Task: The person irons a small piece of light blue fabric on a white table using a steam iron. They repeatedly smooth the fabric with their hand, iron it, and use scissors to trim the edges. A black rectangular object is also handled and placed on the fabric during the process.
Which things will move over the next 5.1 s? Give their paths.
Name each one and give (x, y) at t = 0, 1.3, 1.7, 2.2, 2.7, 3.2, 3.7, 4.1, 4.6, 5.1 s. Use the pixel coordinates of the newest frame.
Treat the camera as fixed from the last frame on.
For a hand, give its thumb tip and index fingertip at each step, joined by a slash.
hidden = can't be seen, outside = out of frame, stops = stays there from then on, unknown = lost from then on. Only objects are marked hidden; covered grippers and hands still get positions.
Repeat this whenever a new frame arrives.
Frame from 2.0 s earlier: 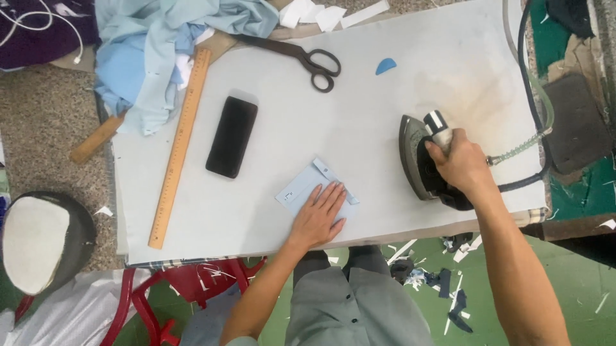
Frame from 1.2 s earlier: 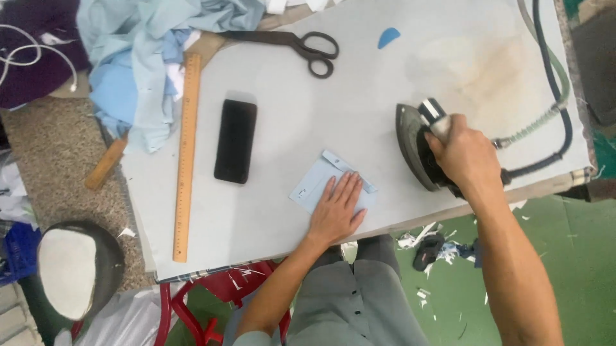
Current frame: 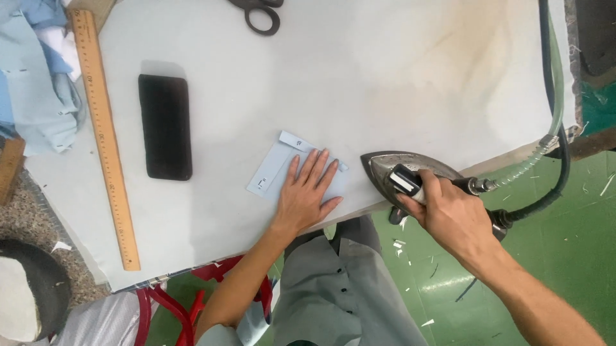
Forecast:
steam iron: (424, 187) (401, 186) (399, 185) (390, 175) (382, 169) (370, 161) (359, 156) (337, 146) (325, 143) (330, 158)
small light blue fabric piece: (294, 175) (294, 175) (297, 174) (296, 174) (300, 174) (297, 173) (292, 171) (289, 170) (282, 173) (280, 181)
left hand: (343, 197)/(338, 162) (343, 196)/(340, 162) (330, 193)/(328, 157) (330, 192)/(328, 156) (314, 180)/(304, 143) (311, 178)/(302, 141) (308, 173)/(294, 137) (305, 172)/(290, 135) (299, 171)/(269, 134) (299, 173)/(272, 142)
right hand: (403, 199)/(424, 173) (380, 206)/(394, 178) (380, 203)/(396, 177) (372, 194)/(386, 167) (365, 189)/(380, 163) (353, 182)/(366, 155) (343, 175)/(356, 148) (322, 162)/(337, 135) (312, 148)/(332, 127) (308, 152)/(331, 134)

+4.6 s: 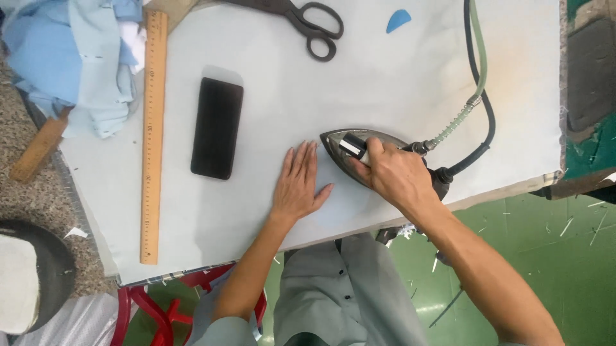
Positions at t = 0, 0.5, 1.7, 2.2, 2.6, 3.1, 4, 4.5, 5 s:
steam iron: (372, 161) (376, 172) (382, 173) (379, 169) (383, 173) (411, 191) (386, 173) (374, 157) (377, 166)
small light blue fabric piece: (321, 183) (319, 189) (330, 196) (330, 196) (334, 193) (331, 187) (323, 189) (326, 181) (324, 187)
left hand: (335, 183)/(317, 147) (335, 185)/(320, 154) (253, 150)/(215, 138) (241, 147)/(215, 135) (345, 185)/(334, 160) (345, 185)/(331, 154) (343, 181)/(332, 151) (339, 185)/(319, 153) (254, 134)/(211, 107)
right hand: (357, 164)/(375, 148) (356, 166)/(375, 154) (356, 165)/(377, 159) (366, 165)/(378, 159) (367, 173)/(383, 163) (396, 204)/(405, 180) (370, 182)/(384, 161) (356, 161)/(372, 144) (348, 170)/(373, 152)

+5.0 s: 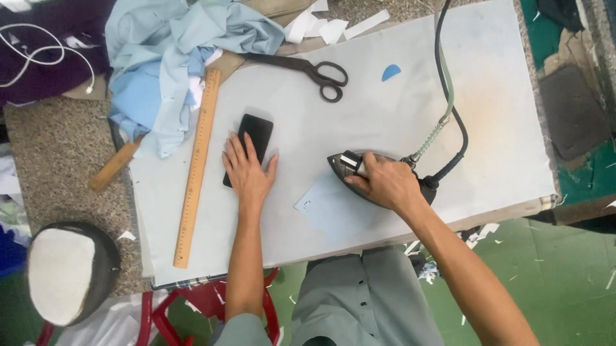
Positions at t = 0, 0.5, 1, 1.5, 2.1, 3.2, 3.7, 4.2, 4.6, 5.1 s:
steam iron: (373, 177) (372, 178) (375, 176) (374, 177) (374, 178) (449, 158) stops
small light blue fabric piece: (335, 206) (335, 206) (335, 206) (335, 206) (335, 206) (335, 206) (335, 206) (335, 206) (341, 207) (354, 153)
black rectangular block: (248, 151) (261, 171) (265, 186) (264, 162) (282, 171) (356, 183) (339, 170) (278, 109) stops
left hand: (276, 156)/(246, 134) (287, 182)/(263, 157) (285, 189)/(265, 171) (285, 164)/(266, 143) (299, 179)/(295, 151) (348, 199)/(378, 178) (328, 190)/(359, 165) (317, 163)/(317, 154) (341, 191)/(343, 173) (341, 168)/(336, 167)
right hand: (349, 179)/(370, 166) (349, 183)/(369, 168) (357, 180)/(369, 167) (363, 177)/(372, 170) (362, 179)/(372, 169) (445, 190)/(462, 161) (441, 147)/(466, 124) stops

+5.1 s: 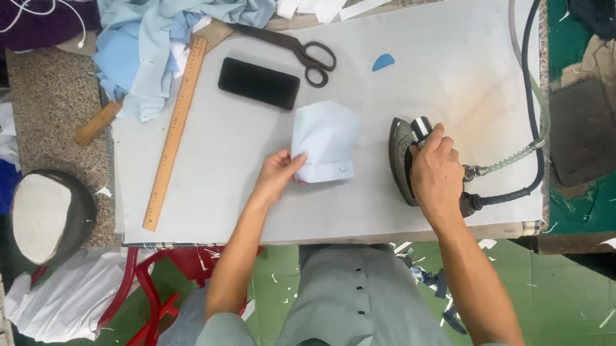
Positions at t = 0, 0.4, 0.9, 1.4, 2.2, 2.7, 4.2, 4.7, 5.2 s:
small light blue fabric piece: (325, 142) (306, 170) stops
large black scissors: (293, 44) (293, 44) (290, 45) (325, 72) (339, 260) (332, 258) (326, 243) (373, 193) (339, 88)
left hand: (308, 157)/(305, 155) (298, 190)/(302, 196) (258, 169)/(237, 153) (254, 170)/(233, 152) (260, 171)/(236, 155) (261, 169)/(237, 153) (260, 170)/(236, 153) (260, 172)/(236, 154) (283, 223)/(286, 208)
right hand: (416, 149)/(443, 129) (415, 149)/(442, 130) (331, 84)/(317, 66) (335, 107)/(338, 95) (330, 294)/(349, 286) (333, 287)/(337, 282) (329, 275)/(336, 274) (364, 230)/(376, 219) (340, 128)/(342, 112)

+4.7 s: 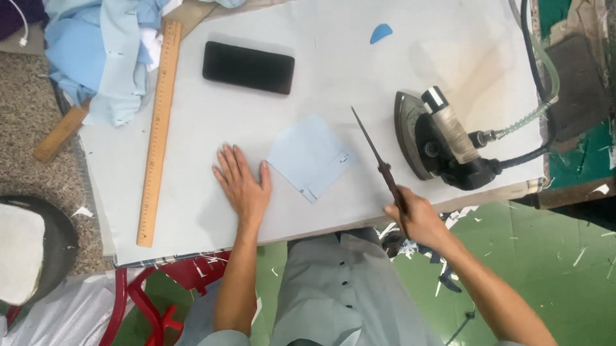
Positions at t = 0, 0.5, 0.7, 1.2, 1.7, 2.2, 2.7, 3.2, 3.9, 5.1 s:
steam iron: (441, 137) (441, 137) (441, 137) (440, 144) (381, 191) (339, 176) (404, 161) (433, 141) stops
small light blue fabric piece: (311, 157) (311, 157) (311, 158) (303, 180) (303, 180) (303, 180) (303, 180) (303, 180) (303, 185) (298, 179)
black rectangular block: (248, 67) (248, 67) (248, 67) (248, 67) (252, 67) (232, 141) (320, 180) (341, 94) (338, 89) (338, 89)
large black scissors: (386, 171) (340, 62) (357, 65) stops
left hand: (265, 164)/(236, 147) (294, 215)/(297, 199) (302, 213)/(304, 194) (294, 252)/(303, 229) (268, 91)/(267, 51) (243, 159)/(222, 133) (322, 198)/(333, 174) (341, 114)/(351, 85) (329, 184)/(332, 167) (338, 202)/(342, 181)
right hand: (383, 211)/(392, 198) (346, 108)/(347, 90) (411, 136)/(422, 120) (453, 159)/(467, 136) (360, 186)/(383, 163) (316, 176)/(336, 162) (386, 152)/(407, 145) (429, 122)/(454, 105) (342, 184)/(352, 170) (341, 194)/(341, 182)

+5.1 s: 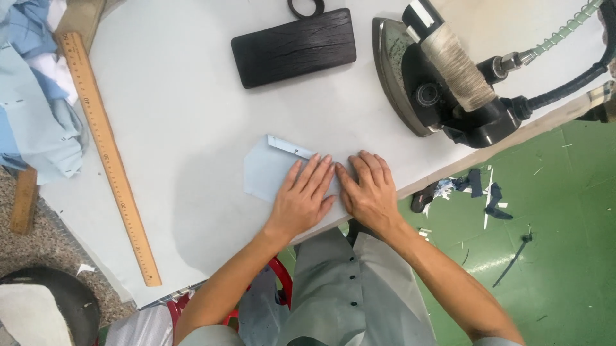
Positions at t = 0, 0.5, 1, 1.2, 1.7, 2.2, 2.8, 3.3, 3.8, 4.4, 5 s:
steam iron: (441, 82) (441, 82) (441, 82) (441, 82) (437, 79) (407, 191) (403, 185) (394, 181) (387, 175) (368, 165) (351, 156)
left hand: (337, 194)/(336, 167) (342, 202)/(334, 163) (343, 200)/(335, 162) (342, 201)/(333, 161) (340, 203)/(334, 164) (340, 200)/(334, 163) (329, 195)/(326, 159) (327, 195)/(325, 157) (309, 184)/(303, 147) (304, 181)/(296, 144) (300, 178)/(282, 137)
right hand: (340, 180)/(336, 166) (342, 186)/(337, 166) (342, 185)/(337, 165) (414, 151)/(460, 119) (420, 55)/(442, 33) (392, 209)/(411, 180) (381, 206)/(399, 178) (373, 202)/(390, 174) (365, 195)/(381, 167) (344, 181)/(361, 154) (324, 172)/(345, 146)

